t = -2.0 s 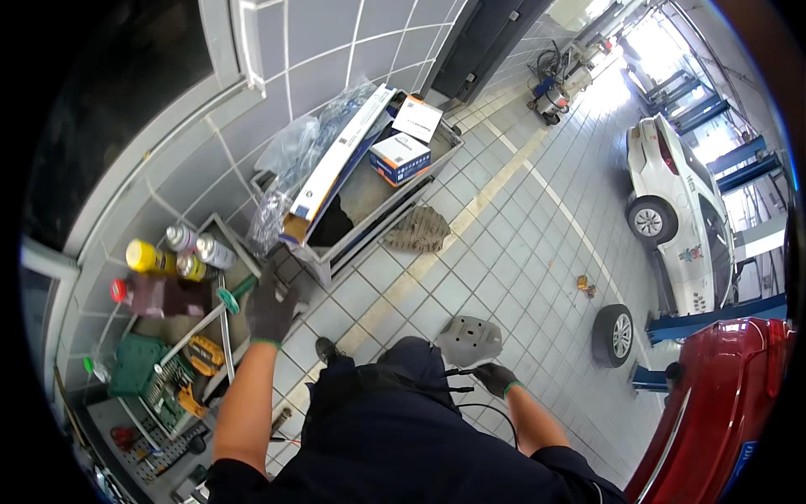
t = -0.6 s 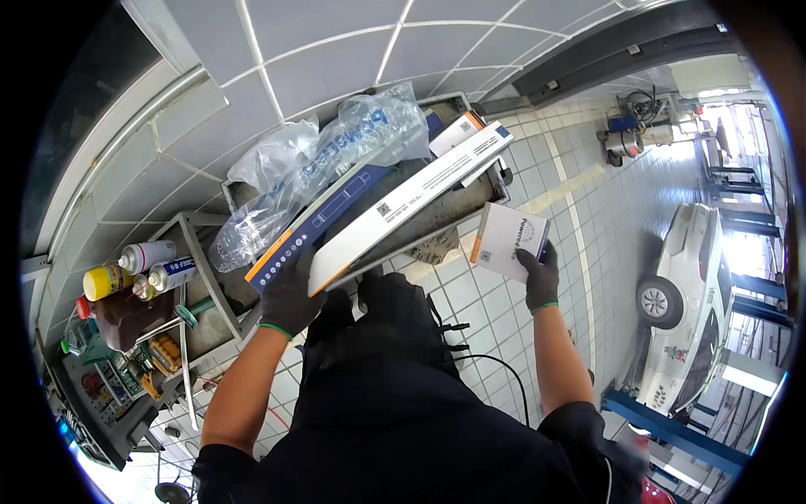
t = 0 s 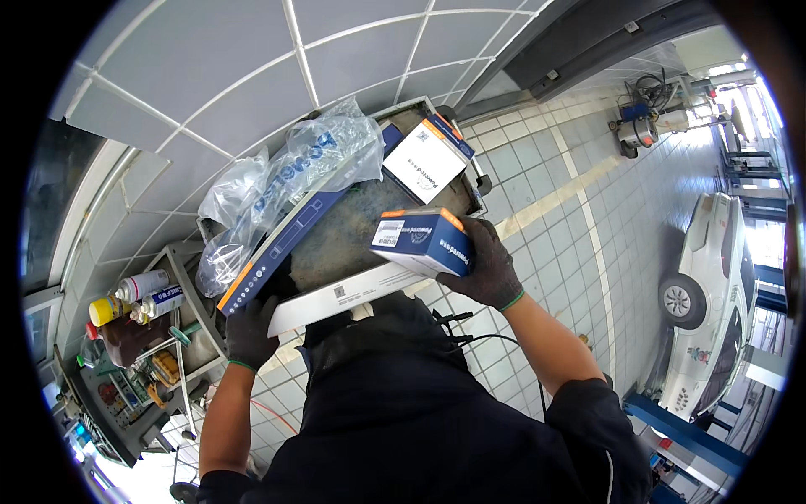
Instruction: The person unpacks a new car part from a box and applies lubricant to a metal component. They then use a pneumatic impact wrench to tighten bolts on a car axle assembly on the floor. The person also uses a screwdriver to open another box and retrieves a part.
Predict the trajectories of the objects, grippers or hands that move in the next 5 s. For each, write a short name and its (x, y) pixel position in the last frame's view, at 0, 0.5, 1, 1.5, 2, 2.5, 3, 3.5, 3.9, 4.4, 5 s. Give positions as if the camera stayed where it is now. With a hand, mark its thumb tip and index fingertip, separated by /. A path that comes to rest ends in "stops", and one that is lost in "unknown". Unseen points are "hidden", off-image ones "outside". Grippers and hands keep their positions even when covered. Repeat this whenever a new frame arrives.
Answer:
small white and blue parts box: (422, 242) (421, 232) (363, 243) (322, 265) (250, 396) (280, 410) (262, 284) (326, 222) (339, 226) stops
long white carton: (368, 286) (372, 247) (355, 261) stops
long clear plastic bag with blue print: (302, 176) (302, 176) (302, 176) (302, 176) (272, 205) (297, 158) (427, 47) (481, 63) (380, 119) (358, 183) (327, 206)
frosted plastic part bag: (234, 189) (234, 189) (234, 189) (234, 189) (228, 194) (308, 106) (414, 154) (455, 157) (248, 252) (203, 351) (224, 342)
clear bag containing a dark part: hidden hidden hidden hidden hidden hidden (362, 173) (379, 162) (394, 187) (412, 157) (398, 165)
left hand: (270, 333)/(271, 297) (290, 312)/(284, 275) (303, 327)/(285, 297) (291, 279)/(316, 266) (241, 424)/(234, 407) (271, 436)/(261, 425) (250, 313)/(217, 285) (315, 233)/(285, 179) (281, 288)/(266, 253) (207, 381)/(211, 348) (255, 362)/(236, 331)
right hand: (445, 275)/(461, 215) (445, 262)/(451, 203) (395, 261)/(366, 242) (344, 288)/(321, 289) (277, 208)/(246, 166) (344, 147)/(341, 122) (452, 131)/(422, 112) (499, 145)/(464, 122) (392, 164)/(380, 158) (368, 216)/(364, 200) (333, 216)/(312, 160)

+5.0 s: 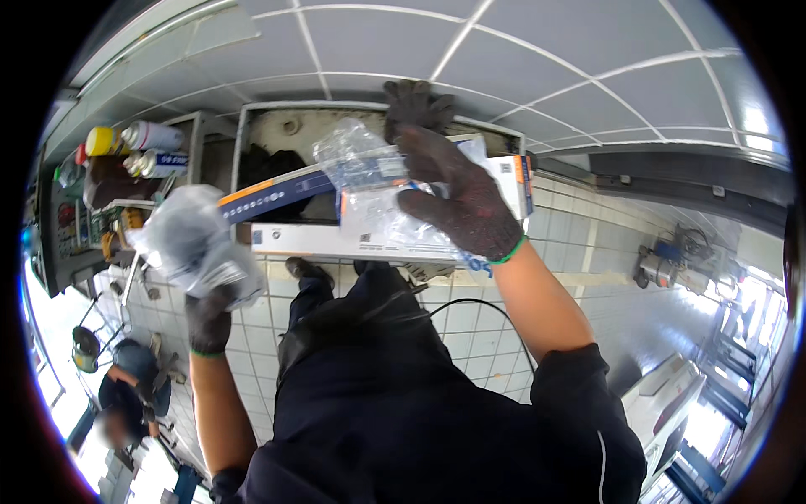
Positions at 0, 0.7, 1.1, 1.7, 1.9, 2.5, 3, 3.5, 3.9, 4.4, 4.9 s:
frosted plastic part bag: (201, 246) (262, 244) (259, 199) (275, 210) (240, 227) (260, 222) (263, 194) (246, 236) (249, 238) (201, 331) (219, 298)
left hand: (224, 290)/(220, 245) (228, 309)/(206, 251) (181, 260)/(191, 233) (164, 247)/(167, 227) (181, 232)/(183, 206) (225, 195)/(233, 172) (224, 192)/(229, 154) (208, 217)/(213, 191) (194, 222)/(195, 200) (160, 330)/(158, 314) (183, 288)/(186, 269)
right hand: (395, 207)/(406, 136) (295, 228)/(289, 207) (287, 211)/(280, 167) (346, 227)/(340, 207) (338, 200)/(340, 163) (282, 222)/(282, 195) (281, 212)/(274, 178) (286, 226)/(281, 174) (265, 197)/(270, 196) (288, 129)/(293, 125) (400, 133)/(401, 116)

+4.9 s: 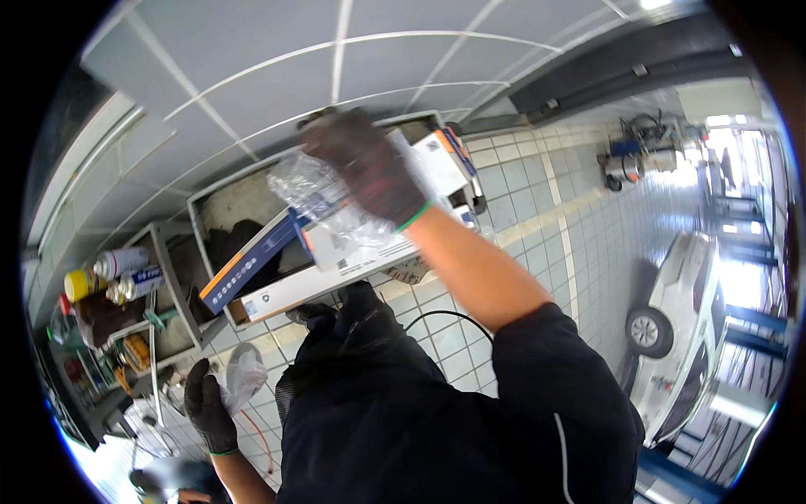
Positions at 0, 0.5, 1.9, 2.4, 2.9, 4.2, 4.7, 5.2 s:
long clear plastic bag with blue print: (338, 208) (338, 208) (349, 226) (330, 150) (263, 188) stops
frosted plastic part bag: (242, 375) (254, 338) (240, 328) (225, 316) (211, 321) (209, 294) (196, 374) (186, 382)
left hand: (207, 378)/(202, 361) (202, 312)/(201, 292) (191, 320)/(188, 300) (179, 315)/(176, 291) (167, 317)/(162, 292) (219, 307)/(213, 304) (181, 359)/(182, 359) (158, 366)/(156, 352)
right hand: (324, 162)/(319, 148) (474, 184)/(482, 171) (420, 259)/(435, 227) (399, 176)/(405, 171) (292, 247)/(270, 184) (210, 298)/(201, 267) (158, 366)/(169, 349) (148, 382)/(154, 373)

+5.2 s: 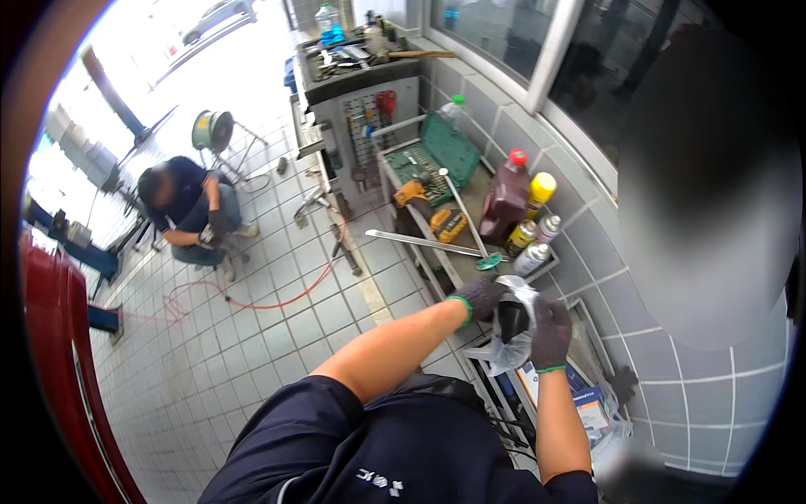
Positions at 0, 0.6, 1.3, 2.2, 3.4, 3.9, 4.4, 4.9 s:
frosted plastic part bag: (510, 328) (575, 340) (604, 364) (571, 370) hidden hidden hidden (559, 385)
black cylindrical dust boot: (510, 320) (577, 347) (620, 421) (624, 493) (469, 379) (319, 301) (371, 232) (478, 275)
yellow foam bump stop: hidden (578, 347) (624, 416) hidden hidden (291, 314) (263, 259) (291, 219)
left hand: (507, 290)/(506, 283) (572, 307)/(569, 302) (602, 349)/(602, 346) (554, 391)/(567, 387) (462, 364)/(465, 347) (275, 306)/(295, 297) (258, 261)/(266, 258) (281, 210)/(291, 221)
right hand: (539, 303)/(538, 307) (616, 330)/(618, 329) (602, 424)/(643, 405) (620, 496)/(634, 485) (467, 398)/(480, 347) (328, 324)/(349, 266) (362, 252)/(378, 214) (472, 272)/(497, 265)

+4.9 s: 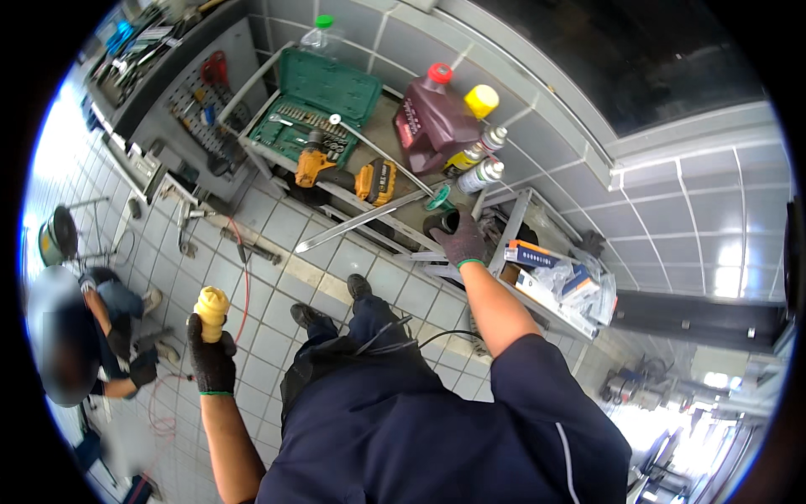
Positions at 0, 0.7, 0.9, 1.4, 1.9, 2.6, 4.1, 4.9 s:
yellow foam bump stop: (210, 312) (261, 243) (279, 241) (298, 237) (257, 245) (343, 283) (437, 311) (365, 247)
yellow lubricant spray can: (463, 160) (463, 160) (462, 149) (476, 177) (345, 278) (382, 304) (460, 320) (406, 260)
left hand: (194, 315)/(211, 314) (239, 237)/(255, 245) (261, 236)/(276, 246) (277, 232)/(295, 238) (221, 233)/(248, 242) (343, 312)/(342, 284) (422, 317)/(440, 304) (369, 256)/(356, 239)
right hand: (435, 225)/(456, 203) (450, 161)/(479, 145) (451, 156)/(470, 140) (463, 184)/(494, 154) (325, 279)/(331, 212) (379, 314)/(373, 285) (463, 329)/(462, 302) (398, 270)/(406, 237)

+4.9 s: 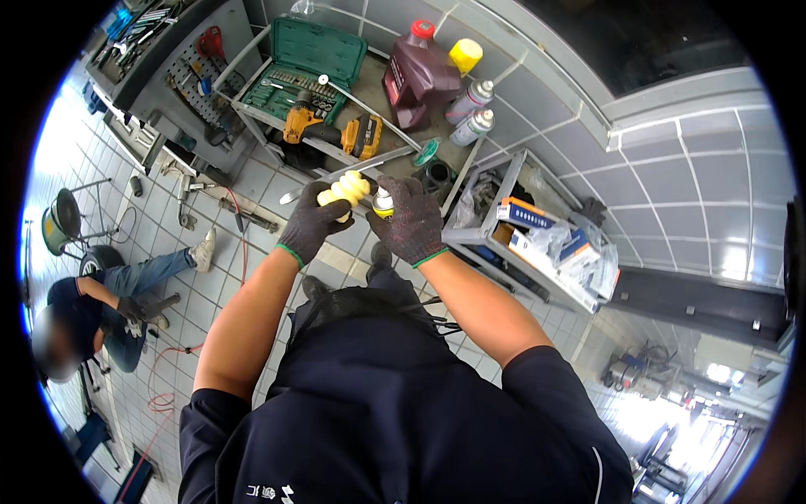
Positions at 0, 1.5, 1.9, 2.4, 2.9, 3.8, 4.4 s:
black cylindrical dust boot: (435, 176) (430, 177) (336, 215) (224, 352) (199, 331) (185, 332) (196, 340)
yellow foam bump stop: (344, 194) (274, 261) (229, 275) (173, 335) (156, 357) (165, 358) (179, 362)
yellow lubricant spray can: (384, 205) (460, 145) stops
left hand: (346, 202)/(337, 188) (267, 266)/(263, 255) (216, 285)/(224, 260) (158, 353)/(171, 311) (143, 376)/(153, 329) (154, 374)/(162, 337) (169, 375)/(175, 341)
right hand: (375, 216)/(382, 179) (422, 189)/(434, 155) (341, 227)/(338, 178) (234, 366)/(213, 329) (224, 354)/(201, 293) (202, 342)/(189, 277) (204, 329)/(199, 291)

